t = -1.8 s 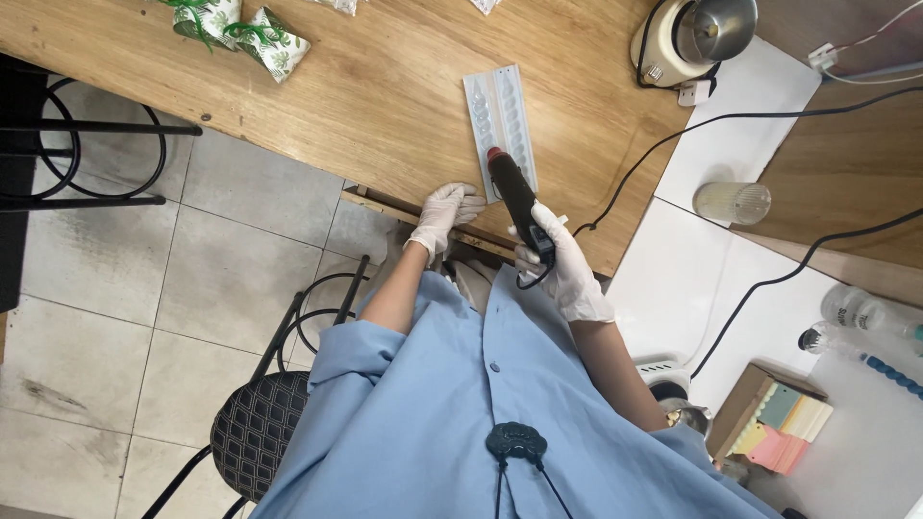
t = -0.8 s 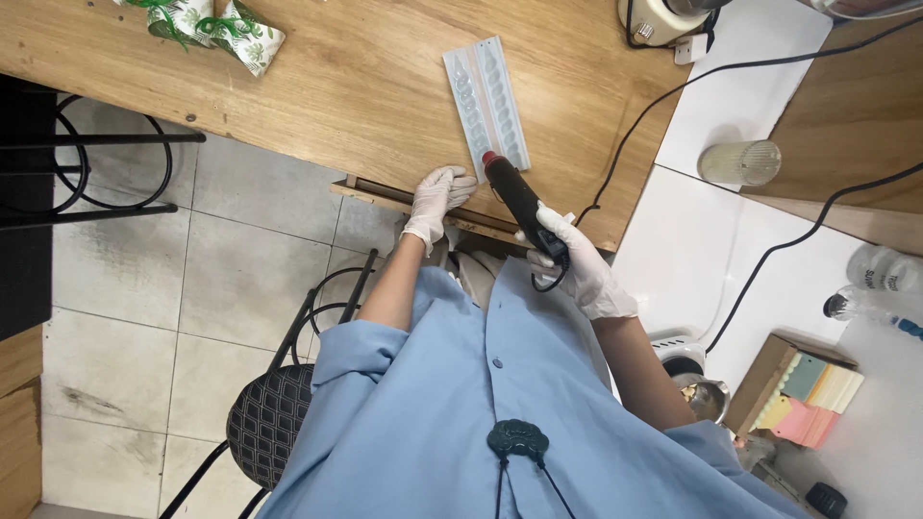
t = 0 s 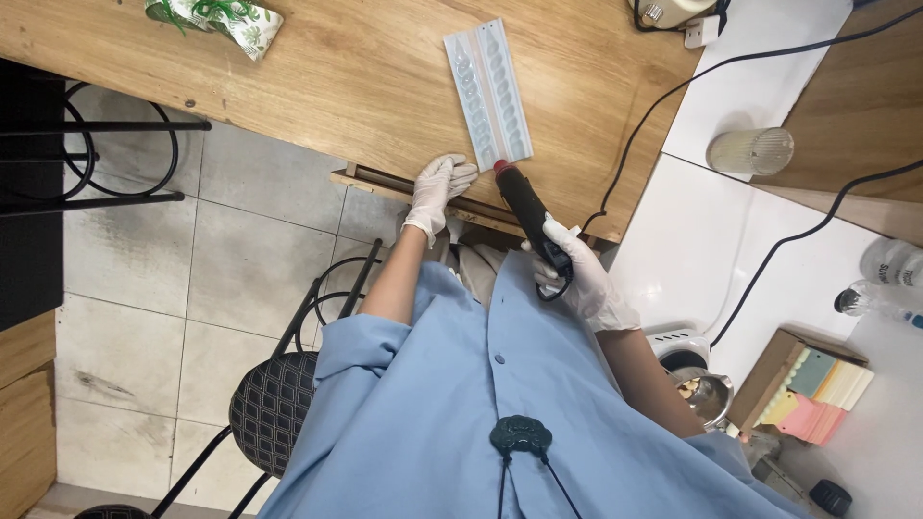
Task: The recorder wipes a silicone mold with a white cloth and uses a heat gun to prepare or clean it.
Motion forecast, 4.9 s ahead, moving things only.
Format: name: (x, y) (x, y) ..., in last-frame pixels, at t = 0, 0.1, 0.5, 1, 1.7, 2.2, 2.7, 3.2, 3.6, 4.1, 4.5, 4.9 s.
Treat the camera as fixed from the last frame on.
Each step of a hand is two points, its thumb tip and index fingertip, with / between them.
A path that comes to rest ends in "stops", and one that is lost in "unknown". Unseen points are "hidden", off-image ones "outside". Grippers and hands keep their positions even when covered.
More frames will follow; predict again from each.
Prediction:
light blue silicone mold: (487, 95) (487, 95) (487, 95) (487, 95) (487, 95) (492, 97) (484, 93) (462, 75) (475, 89) (477, 86) (474, 88) (487, 108)
black heat gun with red nozzle: (529, 219) (528, 210) (530, 210) (506, 194) (491, 149) (489, 104) (561, 58) (592, 59) (582, 78) (545, 35) stops
crumpled white cloth: hidden hidden hidden hidden hidden hidden hidden (561, 134) (546, 160) (584, 160) (585, 90) outside
left hand: (448, 158)/(463, 158) (448, 158)/(463, 158) (448, 158)/(463, 157) (449, 158)/(464, 158) (452, 159)/(468, 160) (483, 165)/(480, 167) (486, 162)/(483, 159) (401, 116)/(429, 107) (434, 97)/(457, 95) (454, 84)/(487, 79) (406, 52)/(490, 40) (432, 54)/(511, 64)
right hand: (552, 219)/(528, 249) (548, 215)/(524, 246) (545, 217)/(521, 242) (528, 213)/(505, 218) (518, 173)/(498, 177) (506, 142)/(490, 142) (552, 122)/(516, 133) (564, 139)/(552, 132) (550, 164)/(566, 143) (575, 152)/(596, 132) (573, 77)/(577, 63) (484, 9)/outside

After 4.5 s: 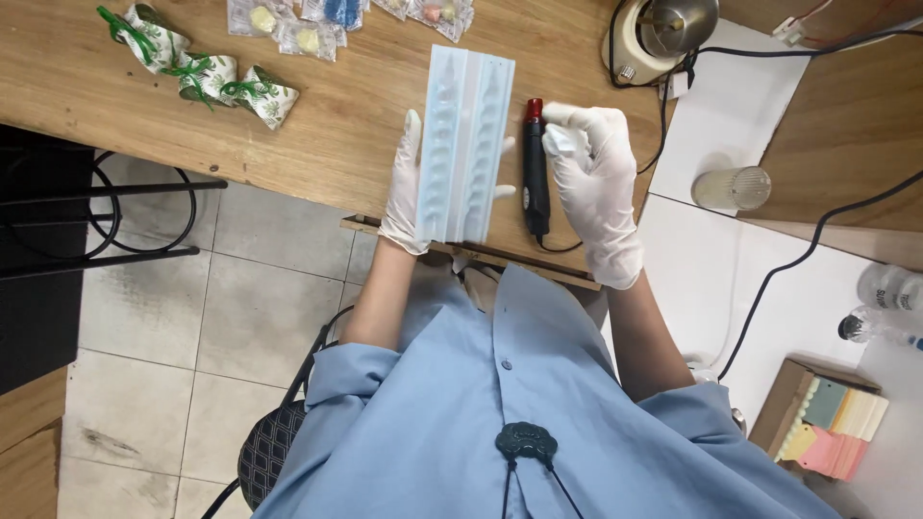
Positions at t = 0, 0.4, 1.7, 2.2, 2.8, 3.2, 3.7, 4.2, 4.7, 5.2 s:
light blue silicone mold: (464, 144) (474, 164) (470, 150) (468, 146) (454, 141) (425, 121) (406, 170) (375, 175) (420, 213) (464, 220)
crumpled white cloth: (564, 143) (473, 63) (467, 153) (469, 173) (488, 212) (531, 244) (566, 210) (571, 187) (601, 160) (601, 179)
left hand: (402, 114)/(478, 100) (426, 117)/(496, 121) (428, 114)/(469, 90) (415, 110)/(456, 85) (401, 106)/(461, 56) (333, 99)/(406, 39) (350, 144)/(385, 106) (344, 170)/(374, 143) (336, 167)/(425, 138) (408, 169)/(479, 149)
right hand: (552, 132)/(555, 120) (468, 82)/(481, 57) (467, 159)/(468, 145) (470, 179)/(470, 166) (485, 219)/(486, 203) (521, 249)/(524, 239) (592, 202)/(568, 191) (590, 178)/(586, 146) (603, 168)/(602, 133) (583, 175)/(592, 160)

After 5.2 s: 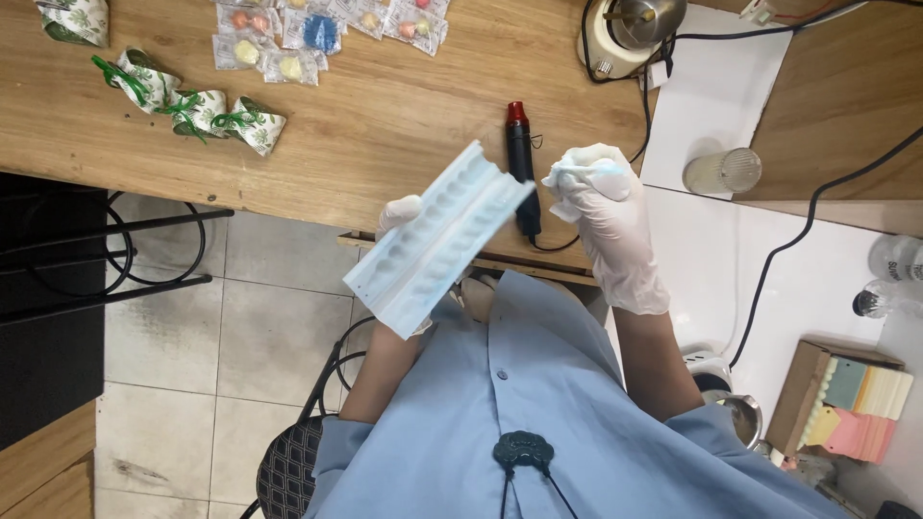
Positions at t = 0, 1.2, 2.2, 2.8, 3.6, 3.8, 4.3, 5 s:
light blue silicone mold: (438, 239) (467, 233) (475, 230) (470, 235) (441, 212) (418, 196) (401, 169) (433, 217)
crumpled white cloth: (583, 179) (544, 163) (509, 179) (507, 218) (497, 283) (520, 281) (546, 229) (519, 226)
left hand: (391, 190)/(458, 163) (461, 182)/(500, 173) (489, 195)/(488, 173) (478, 190)/(488, 171) (444, 167)/(460, 155) (416, 160)/(427, 137) (359, 166)/(373, 147) (398, 209)/(398, 200)
right hand: (564, 177)/(572, 162) (528, 156)/(542, 141) (506, 182)/(503, 154) (503, 211)/(501, 192) (501, 277)/(489, 258) (509, 283)/(503, 265) (546, 214)/(538, 201) (520, 212)/(511, 206)

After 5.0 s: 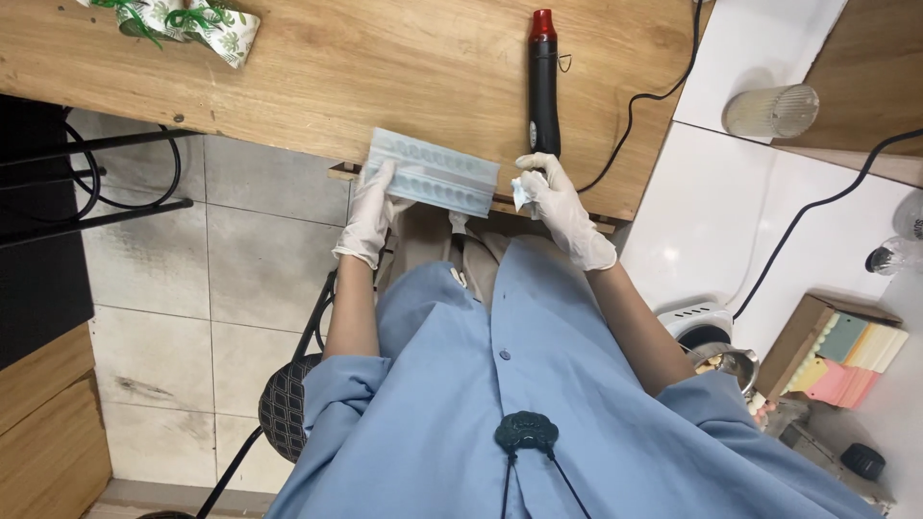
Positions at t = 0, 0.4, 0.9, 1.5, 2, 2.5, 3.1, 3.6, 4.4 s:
light blue silicone mold: (431, 173) (435, 141) (440, 138) (437, 138) (442, 131) (441, 134) (448, 134) (450, 133) (453, 125)
crumpled white cloth: (525, 190) (512, 184) (469, 86) (433, 92) (436, 89) (427, 87) (418, 127) (410, 139) (402, 137)
left hand: (392, 163)/(393, 153) (380, 160)/(394, 157) (400, 170)/(400, 167) (404, 172)/(401, 173) (406, 164)/(402, 146) (405, 161)/(405, 152) (403, 160)/(402, 151) (406, 161)/(406, 151) (412, 162)/(410, 152)
right hand: (526, 175)/(517, 167) (515, 164)/(503, 158) (465, 87)/(472, 74) (436, 100)/(429, 96) (440, 91)/(436, 86) (439, 99)/(427, 95) (436, 122)/(425, 121) (421, 141)/(414, 138) (408, 150)/(401, 147)

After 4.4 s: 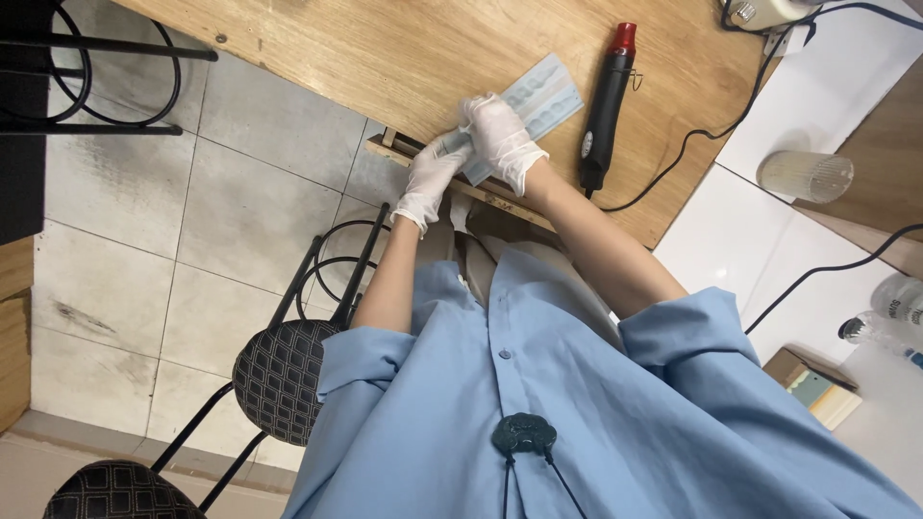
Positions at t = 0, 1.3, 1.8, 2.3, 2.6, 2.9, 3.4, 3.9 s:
light blue silicone mold: (516, 118) (550, 96) (559, 97) (558, 81) (571, 79) (573, 72) (578, 64) (575, 58)
crumpled white cloth: (467, 115) (602, 120) (557, 125) (542, 96) (567, 80) (564, 84) (559, 90) (556, 87)
left hand: (462, 144)/(462, 133) (518, 144)/(510, 125) (527, 136)/(530, 110) (531, 140)/(522, 91) (540, 136)/(522, 88) (542, 128)/(524, 85) (546, 116)/(527, 86) (541, 114)/(530, 87)
right hand: (469, 131)/(464, 126) (608, 119)/(607, 84) (554, 107)/(564, 97) (534, 98)/(543, 84) (553, 83)/(560, 72) (554, 84)/(561, 74) (547, 91)/(555, 88) (548, 84)/(555, 81)

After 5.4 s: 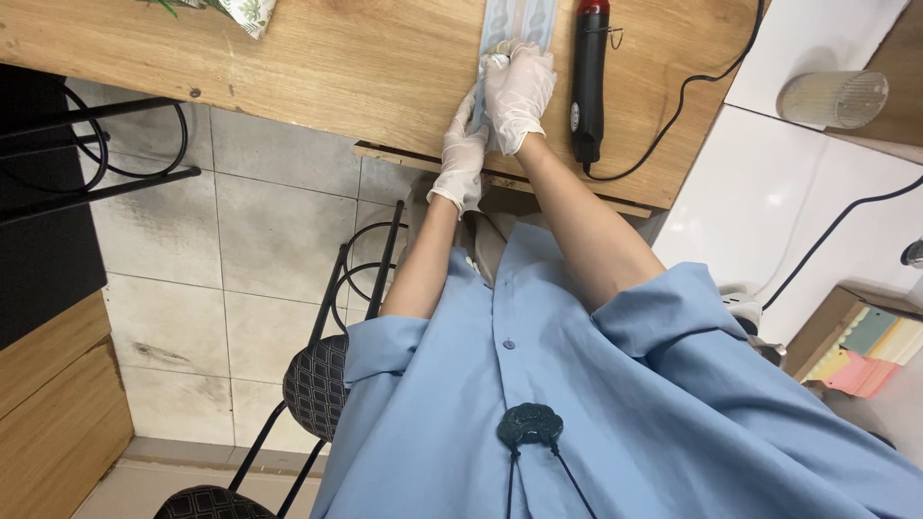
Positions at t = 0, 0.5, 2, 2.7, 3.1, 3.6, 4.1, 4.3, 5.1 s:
light blue silicone mold: (512, 58) (514, 66) (541, 182) (517, 145) (497, 137) (506, 134) (509, 124) (505, 119) (409, 68)
crumpled white cloth: (496, 61) (507, 18) (661, 161) (569, 105) (524, 191) (525, 193) (521, 219) (516, 239) (588, 295)
left hand: (488, 127)/(478, 87) (488, 126)/(482, 85) (512, 159)/(591, 143) (504, 133)/(524, 101) (480, 121)/(503, 93) (470, 117)/(493, 70) (475, 110)/(493, 61) (472, 102)/(497, 54) (360, 32)/(456, 39)
right hand: (487, 59)/(502, 52) (500, 17)/(522, 16) (670, 147)/(658, 123) (576, 120)/(580, 97) (528, 206)/(522, 186) (532, 212)/(528, 192) (532, 229)/(527, 213) (529, 246)/(524, 231) (572, 303)/(563, 274)

